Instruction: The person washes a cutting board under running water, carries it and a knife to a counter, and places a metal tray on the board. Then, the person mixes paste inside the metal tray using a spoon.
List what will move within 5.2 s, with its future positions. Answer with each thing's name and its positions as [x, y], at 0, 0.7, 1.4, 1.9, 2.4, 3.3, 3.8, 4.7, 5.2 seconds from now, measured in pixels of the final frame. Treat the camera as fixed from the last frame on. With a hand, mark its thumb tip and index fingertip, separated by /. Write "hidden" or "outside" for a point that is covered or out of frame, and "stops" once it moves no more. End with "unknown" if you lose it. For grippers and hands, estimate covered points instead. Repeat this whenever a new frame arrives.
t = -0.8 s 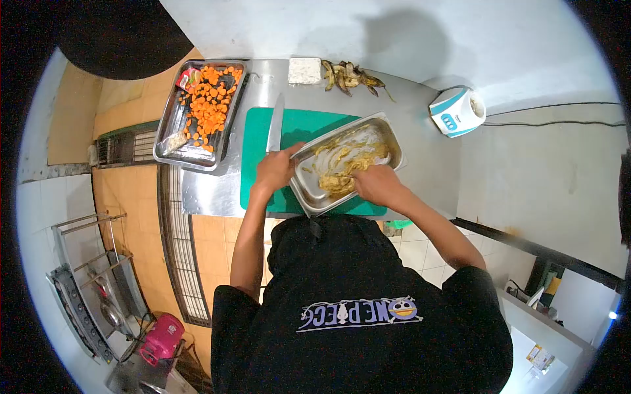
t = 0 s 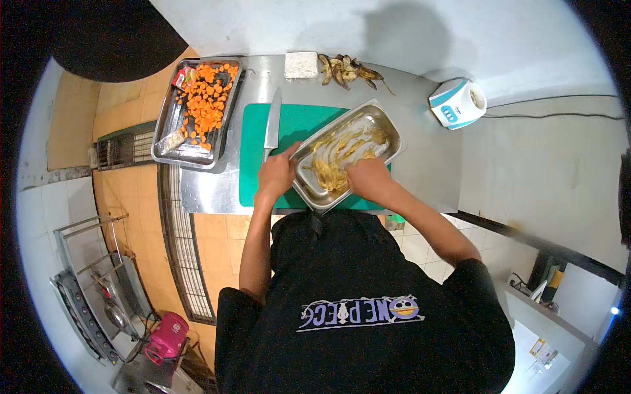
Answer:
metal spoon: hidden hidden [337, 169] [387, 128] [380, 132] [350, 160] [364, 151] [343, 160] [342, 134]
left hand: [292, 160]/[299, 142] [293, 161]/[299, 141] [292, 161]/[298, 142] [292, 172]/[290, 160] [291, 177]/[283, 177] [290, 177]/[284, 172] [291, 174]/[287, 165] [289, 162]/[294, 145] [296, 144]/[304, 130]
right hand: [355, 176]/[360, 174] [365, 164]/[368, 163] [349, 166]/[352, 164] [394, 136]/[398, 137] [383, 144]/[385, 144] [362, 161]/[364, 159] [372, 161]/[376, 161] [350, 167]/[349, 163] [352, 148]/[352, 146]

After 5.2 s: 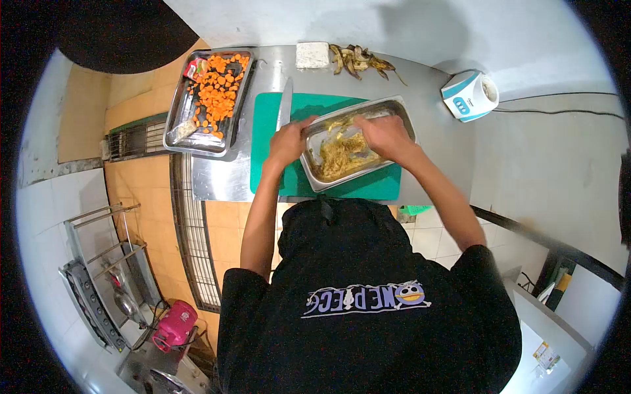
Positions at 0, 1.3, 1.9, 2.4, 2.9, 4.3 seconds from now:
metal spoon: [353, 122] [378, 139] [369, 143] [379, 137] [366, 150] [349, 143]
left hand: [307, 132]/[315, 119] [305, 157]/[296, 147] [305, 156]/[297, 148] [305, 156]/[296, 146] [306, 154]/[297, 144] [320, 167]/[309, 150]
right hand: [364, 137]/[363, 134] [395, 144]/[389, 138] [370, 141]/[370, 139] [376, 145]/[371, 136] [374, 159]/[363, 143] [357, 152]/[347, 145]

